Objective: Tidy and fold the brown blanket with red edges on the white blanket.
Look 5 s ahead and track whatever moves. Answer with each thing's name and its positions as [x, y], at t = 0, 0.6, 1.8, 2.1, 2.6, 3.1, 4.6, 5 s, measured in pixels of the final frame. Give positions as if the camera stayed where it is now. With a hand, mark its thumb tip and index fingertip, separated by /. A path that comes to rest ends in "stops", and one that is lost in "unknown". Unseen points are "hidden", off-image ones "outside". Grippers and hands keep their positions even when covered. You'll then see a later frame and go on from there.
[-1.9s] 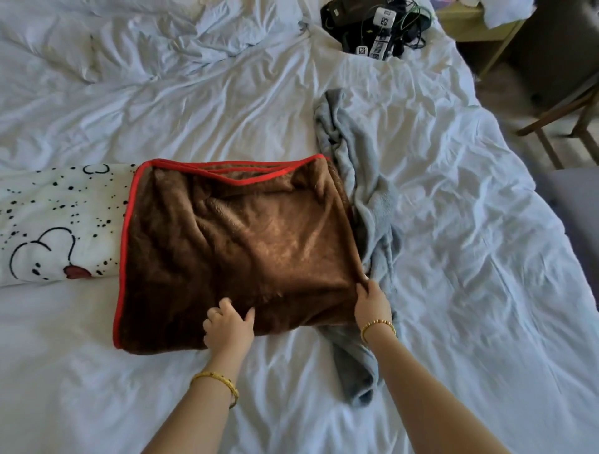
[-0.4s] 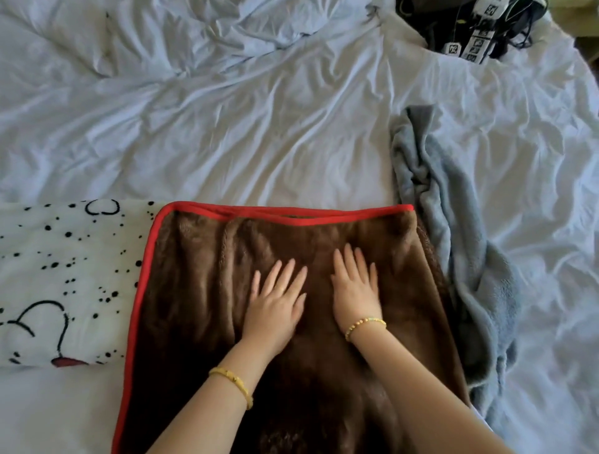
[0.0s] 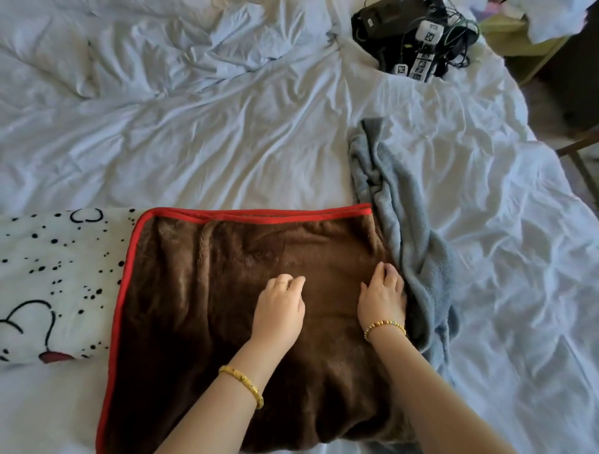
brown blanket with red edges: [253, 330] [256, 332] [159, 343] [148, 345] [162, 342] [154, 345] [230, 339] [226, 345]
left hand: [299, 290]/[301, 269] [333, 341]/[330, 318] [134, 322]/[116, 316] [92, 330]/[75, 309] [142, 304]/[153, 306] [117, 328]/[130, 302] [234, 263]/[226, 236] [204, 305]/[191, 280]
right hand: [365, 281]/[384, 263] [360, 343]/[371, 345] [139, 393]/[142, 353] [158, 365]/[155, 334] [167, 257]/[129, 215] [151, 253]/[134, 229] [244, 262]/[250, 242] [217, 311]/[245, 276]

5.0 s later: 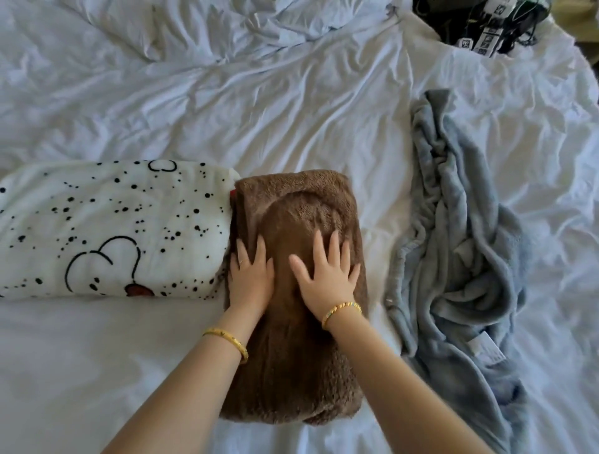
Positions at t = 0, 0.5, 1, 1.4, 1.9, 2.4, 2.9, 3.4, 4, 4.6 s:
brown blanket with red edges: [294, 295] [302, 280] [334, 293] [340, 298] [342, 294] [350, 305] [345, 302] [241, 227] [136, 218] [150, 237]
left hand: [271, 258]/[258, 234] [276, 319]/[265, 331] [376, 369]/[371, 382] [357, 285]/[366, 252] [346, 246]/[351, 219] [312, 233]/[289, 220] [297, 244]/[282, 233] [91, 164]/[74, 165] outside [100, 219]/[92, 193]
right hand: [293, 258]/[316, 230] [344, 331]/[358, 326] [456, 309]/[483, 306] [410, 341]/[415, 291] [381, 301]/[406, 280] [416, 355]/[466, 378] [416, 360]/[415, 373] [284, 247]/[303, 252] [155, 176]/[177, 141] [140, 215]/[169, 184]

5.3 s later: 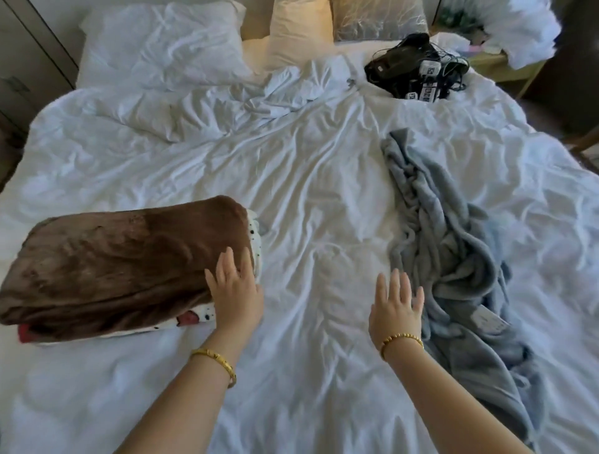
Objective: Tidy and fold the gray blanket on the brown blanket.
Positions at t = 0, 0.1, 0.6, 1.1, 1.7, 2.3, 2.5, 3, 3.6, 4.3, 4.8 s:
gray blanket: [454, 271] [454, 271] [465, 285] [476, 286] [476, 311] outside outside outside [561, 356] [598, 333] outside
left hand: [254, 280]/[241, 246] [304, 294]/[301, 258] [479, 359]/[426, 343] [452, 341]/[430, 324] [447, 377]/[422, 387] outside outside/[570, 119] outside [537, 240]/[472, 227] unknown
right hand: [376, 302]/[384, 268] [409, 314]/[426, 279] [506, 367]/[507, 349] [507, 359]/[506, 346] [505, 366]/[493, 370] outside unknown

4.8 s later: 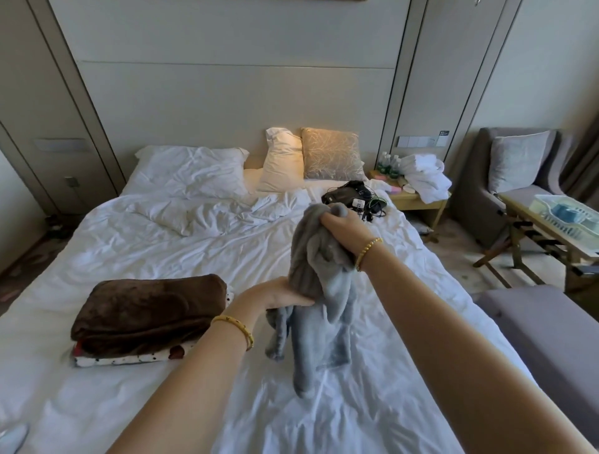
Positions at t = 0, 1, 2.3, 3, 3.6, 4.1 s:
gray blanket: [318, 295] [333, 330] [310, 195] [338, 304] [358, 322] [370, 334]
left hand: [317, 305]/[309, 296] [294, 338]/[289, 334] [280, 243]/[277, 240] [345, 350]/[353, 350] [334, 328]/[333, 317] [330, 378]/[320, 347]
right hand: [319, 212]/[318, 219] [358, 304]/[359, 296] [362, 237]/[362, 235] [362, 350]/[347, 339] [376, 355]/[375, 341] [396, 369]/[399, 359]

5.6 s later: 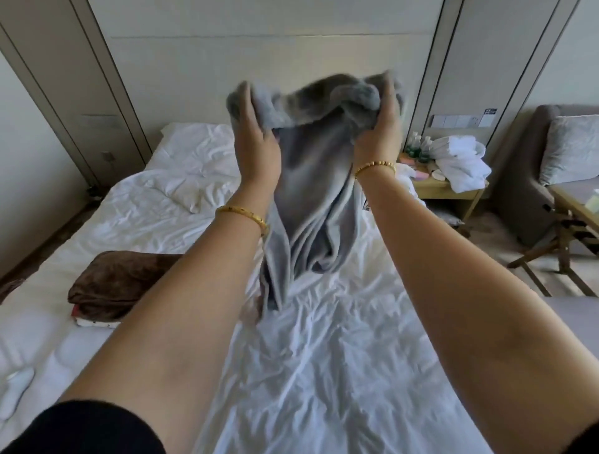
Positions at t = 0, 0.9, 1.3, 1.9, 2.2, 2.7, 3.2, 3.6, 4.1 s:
gray blanket: [314, 183] [312, 315] [312, 302] [316, 323] [321, 323] [326, 325] [324, 330] [325, 323] [323, 318]
left hand: [259, 127]/[248, 93] [226, 350]/[230, 342] [314, 341]/[336, 336] [312, 342]/[313, 340] [315, 338]/[314, 344] [321, 349]/[326, 329] [317, 340]/[326, 348] [330, 346]/[338, 340] [330, 328]/[340, 334]
right hand: [371, 124]/[382, 92] [400, 328]/[394, 325] [344, 337]/[325, 304] [328, 364]/[314, 362] [343, 353]/[338, 344] [351, 341]/[343, 326] [353, 339]/[353, 350] [341, 336]/[327, 324] [342, 346]/[325, 320]

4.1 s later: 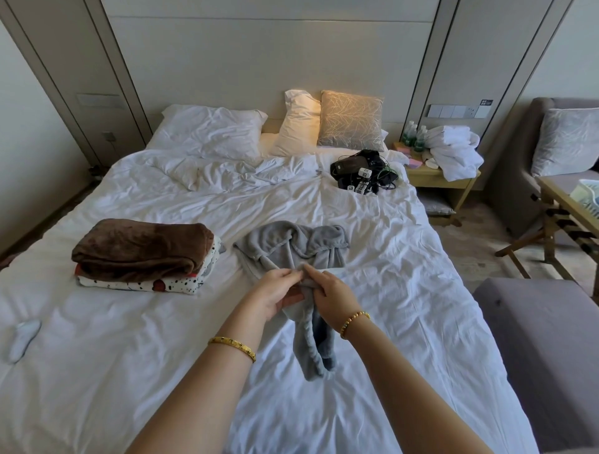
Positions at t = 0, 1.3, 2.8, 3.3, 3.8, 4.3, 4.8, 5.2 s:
gray blanket: [298, 262] [312, 234] [274, 120] [281, 196] [287, 208] [294, 301] [294, 281] [311, 74]
left hand: [304, 271]/[312, 275] [255, 200]/[253, 199] [256, 82]/[254, 78] [230, 225]/[225, 225] [244, 214]/[242, 215] [249, 328]/[245, 331] [269, 277]/[265, 283] [250, 55]/[227, 22]
right hand: [313, 287]/[300, 265] [380, 223]/[393, 209] [299, 44]/[315, 16] [332, 237]/[340, 213] [341, 207]/[341, 191] [350, 342]/[349, 337] [326, 287]/[321, 288] [360, 57]/[390, 17]

